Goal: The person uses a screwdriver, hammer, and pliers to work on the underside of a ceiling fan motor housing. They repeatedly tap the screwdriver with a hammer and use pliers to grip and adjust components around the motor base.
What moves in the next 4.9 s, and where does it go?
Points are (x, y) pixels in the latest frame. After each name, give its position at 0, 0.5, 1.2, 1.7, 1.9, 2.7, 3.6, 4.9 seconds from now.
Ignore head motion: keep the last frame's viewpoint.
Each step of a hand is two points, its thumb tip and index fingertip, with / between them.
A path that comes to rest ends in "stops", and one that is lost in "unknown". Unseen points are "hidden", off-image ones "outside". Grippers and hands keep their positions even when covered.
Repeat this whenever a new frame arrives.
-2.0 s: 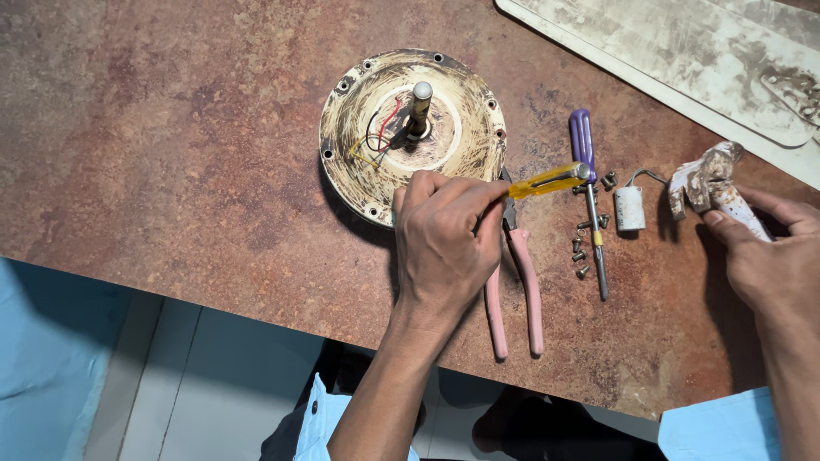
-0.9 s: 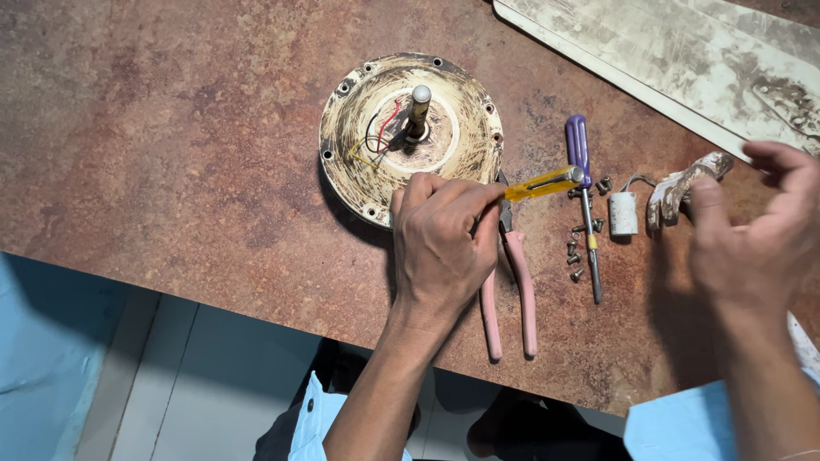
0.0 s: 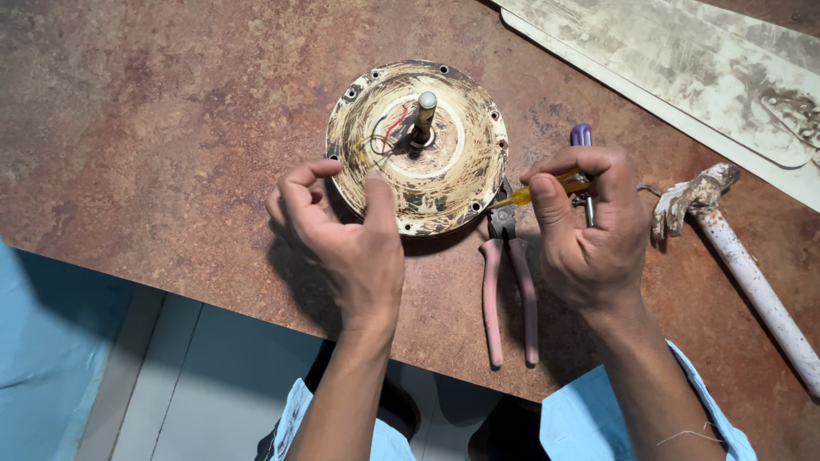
yellow-handled screwdriver: (532, 193) (542, 192) (553, 202) (559, 202) (558, 199) (539, 186) (545, 208) (566, 193)
left hand: (387, 180)/(340, 166) (474, 215)/(324, 131) (471, 219)/(334, 135) (471, 222)/(339, 138) (473, 225)/(340, 139) (473, 224)/(337, 134) (450, 235)/(313, 131) (445, 241)/(322, 119)
right hand: (539, 178)/(556, 172) (533, 180)/(575, 166) (548, 188)/(587, 182) (551, 197)/(590, 187) (551, 190)/(591, 178) (528, 166)/(550, 167) (528, 198)/(557, 192) (573, 165)/(588, 170)

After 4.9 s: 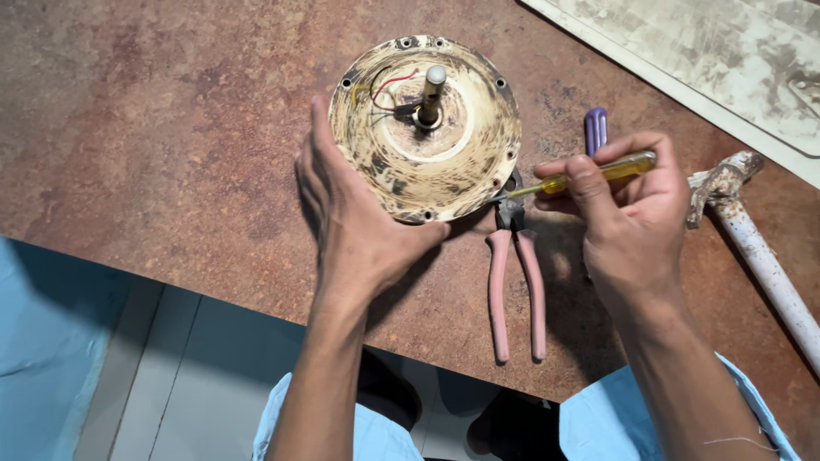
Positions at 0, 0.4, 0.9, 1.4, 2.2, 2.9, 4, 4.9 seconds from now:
yellow-handled screwdriver: (573, 181) (562, 211) (555, 206) (543, 178) (533, 237) (551, 160) (588, 155) (577, 166)
left hand: (444, 231)/(310, 103) (473, 226)/(315, 105) (465, 213)/(321, 108) (463, 215)/(321, 104) (461, 214)/(315, 104) (459, 211)/(319, 103) (463, 194)/(304, 104) (459, 214)/(322, 103)
right hand: (580, 150)/(596, 155) (552, 205)/(590, 200) (545, 198)/(579, 197) (535, 162)/(561, 159) (493, 248)/(542, 237) (542, 146)/(571, 141) (596, 134)/(630, 142) (567, 145)/(605, 151)

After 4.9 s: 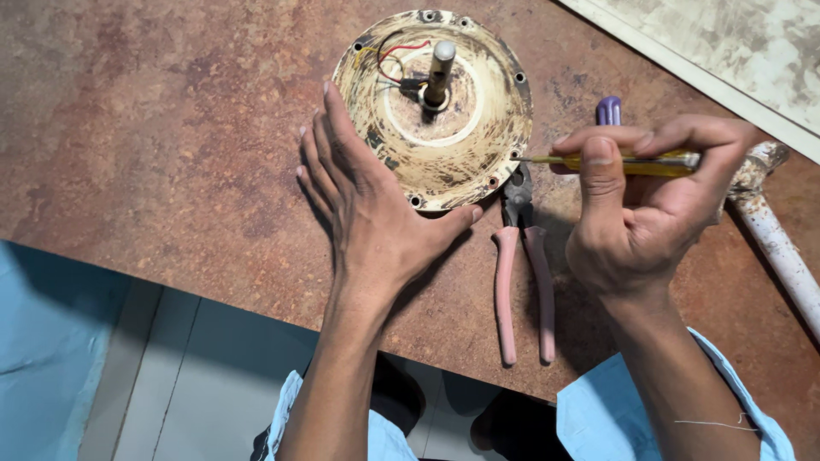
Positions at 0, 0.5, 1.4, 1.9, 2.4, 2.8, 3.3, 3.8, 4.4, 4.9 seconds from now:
round ceiling fan motor housing: (433, 111) (433, 113) (447, 121) (450, 119) (446, 117) (447, 118) (450, 116) (450, 118) (450, 119) (444, 120)
yellow-handled screwdriver: (605, 163) (570, 170) (537, 189) (606, 186) (594, 200) (596, 208) (588, 173) (601, 197) (608, 195) (603, 154)
left hand: (471, 211)/(326, 93) (478, 213)/(325, 95) (466, 222)/(335, 87) (481, 220)/(344, 88) (505, 220)/(347, 89) (501, 218)/(347, 93) (497, 215)/(347, 90) (494, 219)/(342, 91) (494, 221)/(337, 100) (485, 226)/(334, 101)
right hand: (594, 140)/(638, 146) (552, 147)/(592, 147) (520, 182)/(550, 175) (603, 164)/(639, 168) (590, 193)/(635, 191) (580, 198)/(631, 202) (580, 149)/(610, 148) (584, 178)/(626, 175) (603, 171)/(637, 182) (598, 130)/(629, 126)

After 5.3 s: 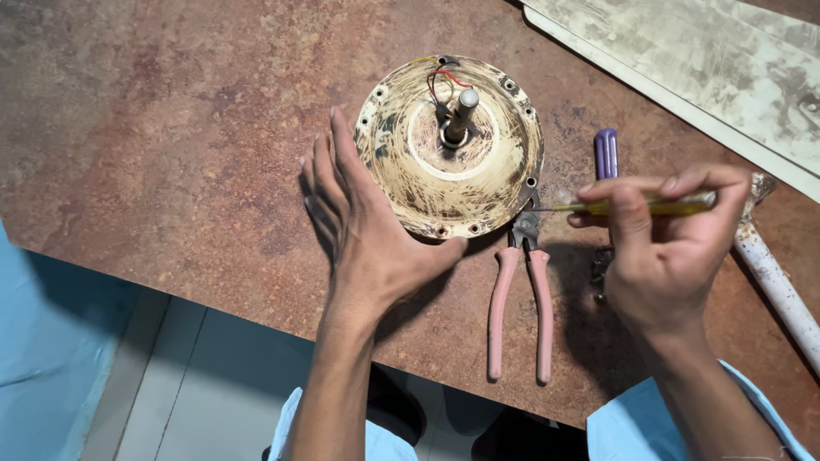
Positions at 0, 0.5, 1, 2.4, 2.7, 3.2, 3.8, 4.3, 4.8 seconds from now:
yellow-handled screwdriver: (621, 206) (576, 243) (563, 201) (539, 270) (519, 276) (566, 240) (611, 233) (582, 223) (465, 194)
purple-handled screwdriver: (607, 164) (607, 164) (607, 164) (607, 164) (607, 164) (607, 164) (607, 164) (607, 164) (615, 205)
left hand: (465, 245)/(328, 113) (495, 244)/(349, 123) (485, 243)/(352, 124) (482, 243)/(362, 120) (478, 241)/(361, 119) (479, 241)/(359, 124) (551, 261)/(482, 153) (565, 257)/(560, 213) (475, 213)/(466, 206)
right hand: (631, 180)/(662, 183) (561, 243)/(611, 241) (551, 179)/(580, 177) (523, 272)/(569, 277) (487, 290)/(519, 292) (550, 222)/(590, 227) (590, 212)/(641, 215) (620, 210)/(563, 177) (602, 196)/(633, 166)

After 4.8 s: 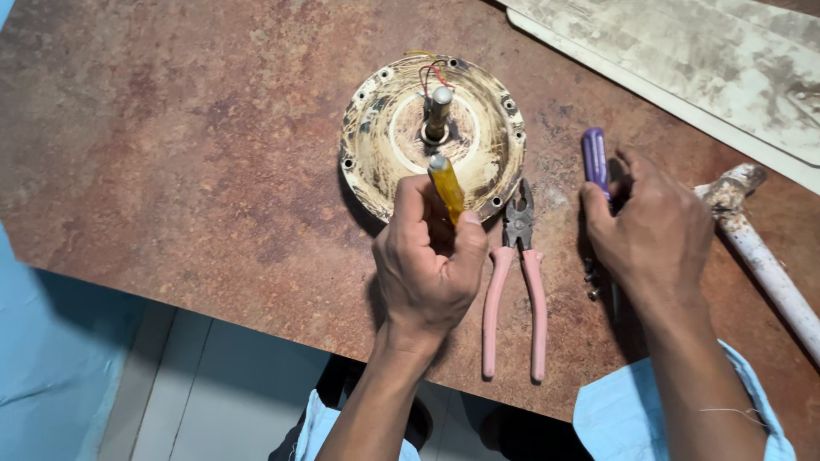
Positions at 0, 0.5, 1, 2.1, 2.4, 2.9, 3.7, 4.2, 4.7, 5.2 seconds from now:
round ceiling fan motor housing: (433, 143) (433, 143) (433, 143) (426, 147) (417, 181) (424, 181) stops
yellow-handled screwdriver: (450, 195) (380, 205) (402, 210) (323, 199) (279, 221) (332, 192) (360, 185) (371, 182) (391, 177) (398, 185)
purple-handled screwdriver: (601, 199) (652, 215) (544, 239) (554, 195) (541, 232) (645, 211) (694, 199) (656, 205) (662, 197) (669, 204)
pink-handled pliers: (516, 275) (516, 275) (545, 273) (591, 257) (605, 247) stops
left hand: (460, 212)/(451, 206) (411, 188)/(413, 218) (422, 190)/(430, 203) (298, 183)/(288, 139) (251, 197)/(280, 167) (334, 176)/(363, 172) (379, 171)/(402, 196) (394, 170)/(410, 166) (423, 172)/(417, 158) (430, 176)/(418, 156)
right hand: (591, 191)/(620, 159) (622, 163)/(619, 190) (531, 259)/(558, 249) (509, 177)/(506, 207) (499, 218)/(502, 254) (703, 127)/(673, 211) (658, 162)/(665, 229) (809, 174)/(712, 234) outside/(720, 231) (819, 207)/(699, 231)

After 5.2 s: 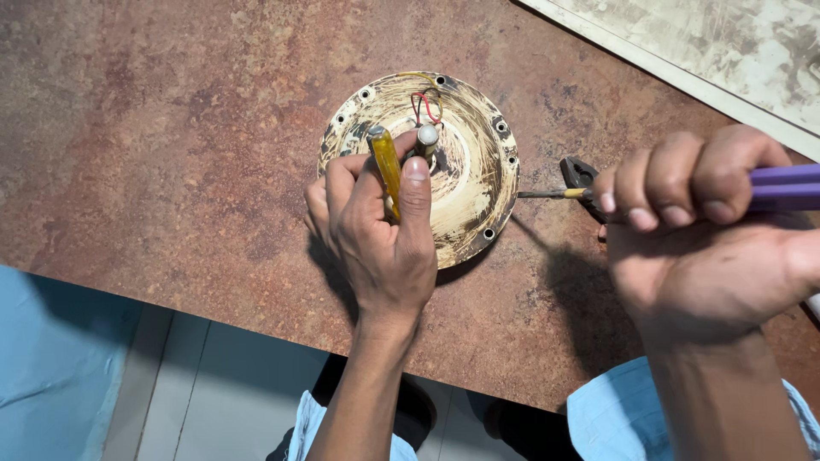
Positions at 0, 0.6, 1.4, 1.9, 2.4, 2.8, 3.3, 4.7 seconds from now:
round ceiling fan motor housing: (419, 170) (423, 173) (423, 172) (420, 173) (418, 183) (401, 188) (410, 213) (415, 215)
yellow-handled screwdriver: (389, 175) (368, 170) (375, 168) (370, 168) (370, 178) (337, 184) (330, 216) (332, 219)
purple-handled screwdriver: (692, 192) (645, 214) (681, 216) (685, 203) (651, 232) (639, 224) (642, 225) (673, 224)
left hand: (423, 166)/(411, 141) (395, 170)/(384, 115) (404, 166)/(405, 133) (397, 168)/(405, 133) (393, 173)/(405, 140) (348, 173)/(378, 143) (318, 200)/(363, 174) (330, 203)/(374, 177)
right hand: outside/(726, 227) (786, 164)/(653, 248) outside/(750, 233) (682, 179)/(668, 192) (544, 222)/(558, 212) (551, 219)/(557, 191) (561, 220)/(578, 194) (578, 224)/(613, 212)

